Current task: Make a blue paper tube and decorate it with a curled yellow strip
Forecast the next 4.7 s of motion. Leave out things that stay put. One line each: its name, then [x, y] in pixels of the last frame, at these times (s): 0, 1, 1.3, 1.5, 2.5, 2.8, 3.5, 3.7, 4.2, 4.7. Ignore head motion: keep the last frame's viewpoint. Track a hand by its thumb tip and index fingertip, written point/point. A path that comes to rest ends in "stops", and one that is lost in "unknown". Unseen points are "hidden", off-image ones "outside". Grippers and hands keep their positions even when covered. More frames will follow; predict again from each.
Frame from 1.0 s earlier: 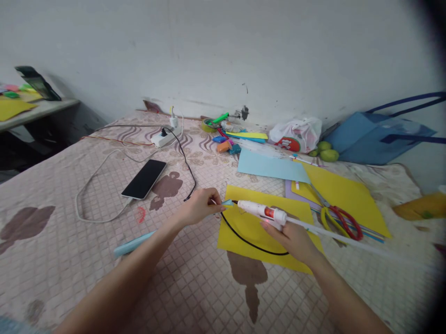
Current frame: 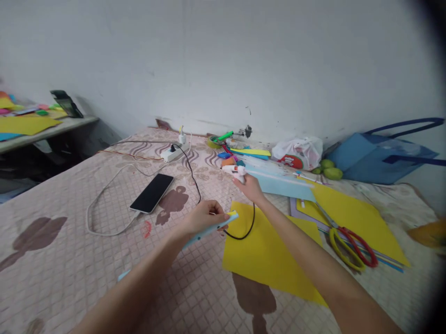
white hot glue gun: [236, 172] [218, 165] stops
blue paper tube with dots: [193, 240] [191, 239] [194, 243] [194, 245] [195, 248] [196, 248] [213, 249] [227, 268] [254, 270] [330, 305]
curled yellow paper strip: [231, 214] [230, 210] [235, 214] [236, 215] [235, 222] [237, 222] [215, 233] [265, 221] [281, 214] [295, 209]
left hand: [233, 217]/[223, 218] [230, 214]/[223, 211] [234, 218]/[228, 216] [236, 221]/[229, 217] [236, 230]/[232, 221] [236, 231]/[233, 222] [230, 215]/[229, 217] [230, 216]/[229, 210] [268, 261]/[271, 247] [264, 231]/[261, 231]
right hand: [234, 179]/[236, 180] [243, 186]/[239, 187] [246, 209]/[240, 216] [243, 212]/[238, 218] [240, 218]/[237, 221] [253, 210]/[239, 219] [271, 216]/[261, 221] [297, 204]/[280, 214] [318, 181]/[302, 198] [315, 171]/[300, 192]

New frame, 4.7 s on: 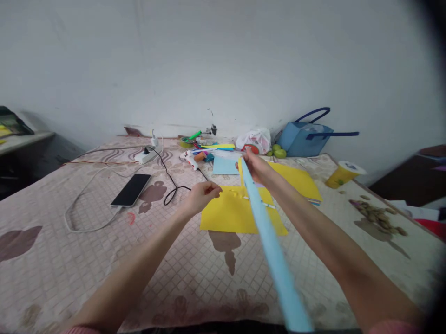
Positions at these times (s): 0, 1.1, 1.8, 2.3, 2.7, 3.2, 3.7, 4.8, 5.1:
blue paper tube with dots: [263, 223] [193, 196] [178, 191] [194, 200] [193, 202] [193, 202] [193, 202] [198, 205] [198, 205]
curled yellow paper strip: [240, 173] [210, 183] [161, 171] [186, 183] [187, 189] [187, 189] [189, 187] [202, 190] [204, 190]
left hand: [222, 191]/[221, 193] [194, 190]/[202, 189] [183, 193]/[186, 188] [199, 198]/[196, 199] [185, 204]/[184, 204] [181, 192]/[181, 192] [187, 205]/[192, 203] [199, 202]/[202, 182] [197, 202]/[203, 183]
right hand: [247, 145]/[242, 162] [246, 162]/[245, 167] [217, 185]/[203, 194] [249, 187]/[241, 192] [242, 195]/[242, 197] [241, 197]/[242, 195] [216, 207]/[214, 205] [205, 206]/[207, 204] [203, 202]/[205, 200]

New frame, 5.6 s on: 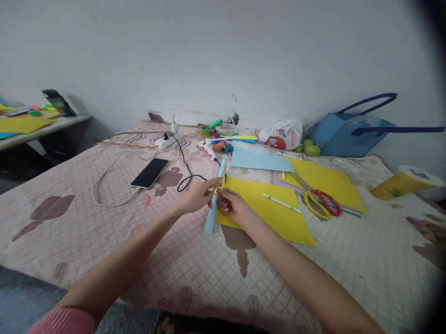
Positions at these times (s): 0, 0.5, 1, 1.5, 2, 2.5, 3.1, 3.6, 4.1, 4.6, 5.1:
blue paper tube with dots: [215, 198] [223, 197] [224, 199] [224, 201] [223, 201] [223, 198] [218, 193] [220, 190] [219, 190] [218, 190] [215, 184]
curled yellow paper strip: [223, 182] [228, 187] [246, 179] [233, 180] [232, 179] [230, 177] [233, 174] [235, 170] [235, 171] [239, 175] [233, 170]
left hand: [212, 196]/[224, 180] [230, 213]/[221, 200] [223, 201]/[223, 197] [225, 203]/[226, 201] [226, 204]/[226, 202] [224, 201]/[225, 199] [221, 197]/[219, 194] [222, 199]/[220, 193] [221, 198]/[218, 192] [218, 196]/[217, 191] [218, 191]/[216, 185]
right hand: [219, 191]/[224, 196] [230, 189]/[233, 192] [251, 185]/[250, 187] [247, 188]/[248, 189] [242, 184]/[234, 182] [231, 180]/[231, 184] [255, 192]/[254, 191] [234, 175]/[240, 173] [237, 181]/[238, 174] [248, 189]/[241, 190] [249, 194]/[242, 195]

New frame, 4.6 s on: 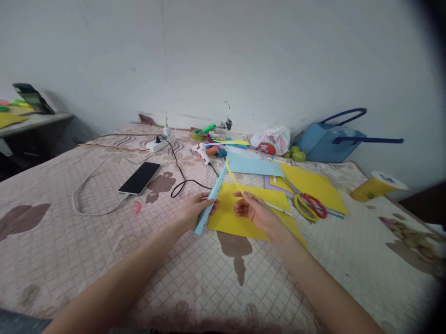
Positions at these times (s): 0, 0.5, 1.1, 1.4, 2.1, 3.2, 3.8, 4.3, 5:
blue paper tube with dots: [213, 196] [211, 189] [212, 186] [208, 187] [214, 195] stops
curled yellow paper strip: [235, 180] [228, 176] [228, 171] [225, 177] [218, 182] [219, 184] [217, 185] stops
left hand: [214, 202]/[213, 197] [214, 197]/[211, 191] [214, 195]/[212, 188] [209, 193]/[208, 189] [217, 202]/[215, 197] [218, 202]/[219, 198] [218, 198]/[219, 199] [216, 201]/[218, 201] [218, 203]/[220, 198]
right hand: [244, 195]/[237, 196] [244, 199]/[237, 200] [232, 186]/[227, 184] [237, 196]/[233, 195] [221, 188]/[215, 187] [224, 191]/[216, 190] [221, 195]/[214, 194] [218, 201]/[211, 193] [227, 190]/[225, 186]

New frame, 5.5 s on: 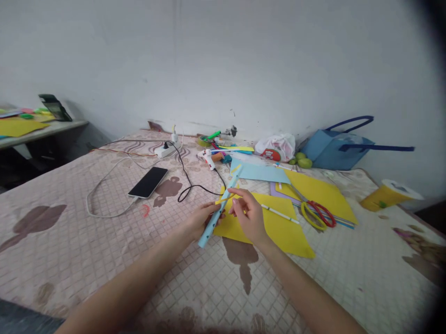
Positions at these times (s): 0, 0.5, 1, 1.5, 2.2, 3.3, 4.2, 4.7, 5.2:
curled yellow paper strip: [223, 195] [211, 188] [218, 190] [220, 190] [215, 190] [231, 187] [228, 187] [223, 197] [223, 201]
left hand: [221, 206]/[222, 206] [217, 205]/[221, 208] [222, 205]/[221, 204] [222, 205]/[217, 205] [209, 192]/[207, 192] [220, 211]/[216, 202] [224, 221]/[219, 208] [222, 218]/[219, 209] [223, 218]/[218, 216]
right hand: [235, 201]/[230, 191] [241, 207]/[237, 205] [231, 212]/[230, 216] [218, 220]/[220, 222] [220, 218]/[223, 223] [236, 186]/[239, 189] [236, 187]/[238, 189] [226, 208]/[229, 211] [226, 208]/[230, 211]

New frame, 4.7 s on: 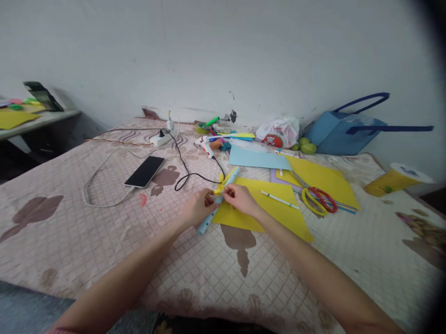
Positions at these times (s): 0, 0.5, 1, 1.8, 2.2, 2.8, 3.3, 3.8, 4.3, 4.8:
blue paper tube with dots: [219, 199] [220, 201] [223, 199] [223, 200] [224, 200] [223, 201] [223, 201] [225, 198] [219, 188] [206, 165]
curled yellow paper strip: [221, 185] [221, 189] [223, 191] [221, 190] [221, 191] [219, 193] [220, 187] [226, 182] stops
left hand: [219, 206]/[216, 197] [220, 206]/[216, 204] [224, 201]/[220, 197] [222, 198]/[216, 200] [224, 198]/[217, 199] [220, 203]/[213, 205] [210, 191]/[204, 183] [226, 205]/[223, 192] [220, 189]/[218, 180] [198, 167]/[201, 156]
right hand: [223, 196]/[227, 198] [224, 195]/[228, 199] [226, 196]/[229, 198] [229, 197]/[232, 202] [229, 198]/[233, 203] [227, 199]/[232, 204] [252, 190]/[253, 195] [265, 196]/[265, 202] stops

